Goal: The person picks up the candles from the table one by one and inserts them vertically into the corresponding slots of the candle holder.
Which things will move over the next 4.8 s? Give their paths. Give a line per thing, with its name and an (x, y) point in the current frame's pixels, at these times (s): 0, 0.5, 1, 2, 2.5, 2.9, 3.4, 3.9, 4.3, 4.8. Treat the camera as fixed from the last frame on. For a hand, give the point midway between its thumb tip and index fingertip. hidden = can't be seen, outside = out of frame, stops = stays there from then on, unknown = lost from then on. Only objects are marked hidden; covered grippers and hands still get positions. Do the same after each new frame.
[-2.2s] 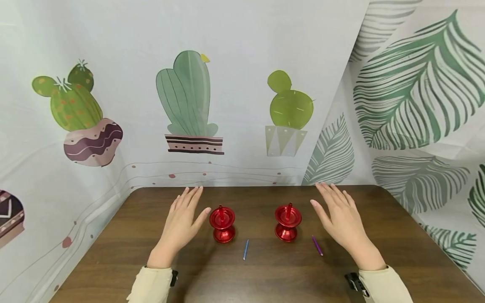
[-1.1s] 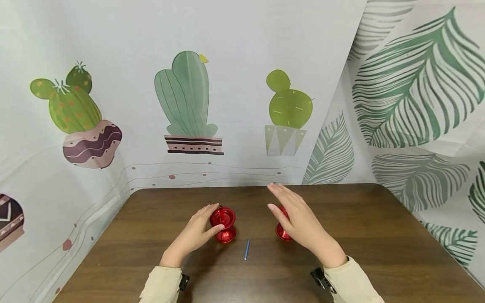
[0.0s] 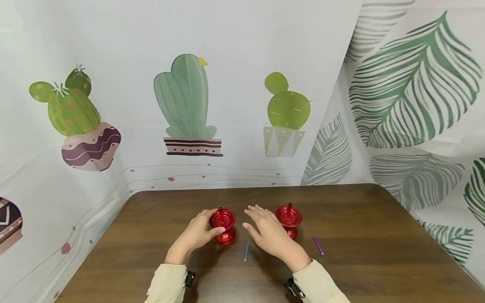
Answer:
thin blue candle: (247, 251) (247, 251) (247, 250) (248, 245) (246, 224) (235, 205) (224, 197) (218, 200) stops
right hand: (245, 220) (247, 237) (249, 244) (255, 247) (251, 228) (237, 212) (224, 200) (221, 204) stops

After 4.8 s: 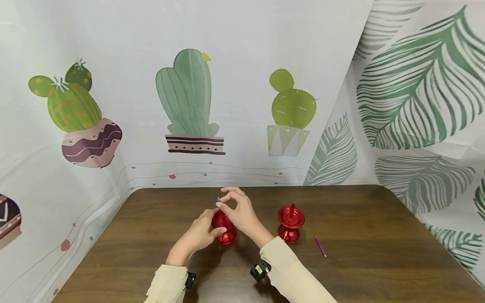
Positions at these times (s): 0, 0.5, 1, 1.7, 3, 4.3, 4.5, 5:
thin purple candle: (321, 247) (321, 247) (321, 247) (321, 247) (321, 247) (319, 244) (315, 242) (315, 231)
left hand: (222, 220) (222, 221) (220, 219) (240, 224) (286, 211) (289, 218) stops
right hand: (220, 205) (221, 207) (224, 210) (245, 210) (311, 207) (319, 248) (319, 248) (321, 236)

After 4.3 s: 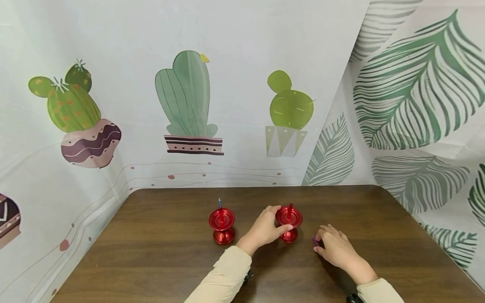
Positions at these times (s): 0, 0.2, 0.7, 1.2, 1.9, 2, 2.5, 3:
thin purple candle: (316, 243) (312, 242) (312, 230) (303, 201) (293, 194) (292, 194) (292, 198) (289, 197)
right hand: (316, 248) (317, 248) (319, 236) (307, 205) (294, 196) (294, 197) (294, 202) (289, 200)

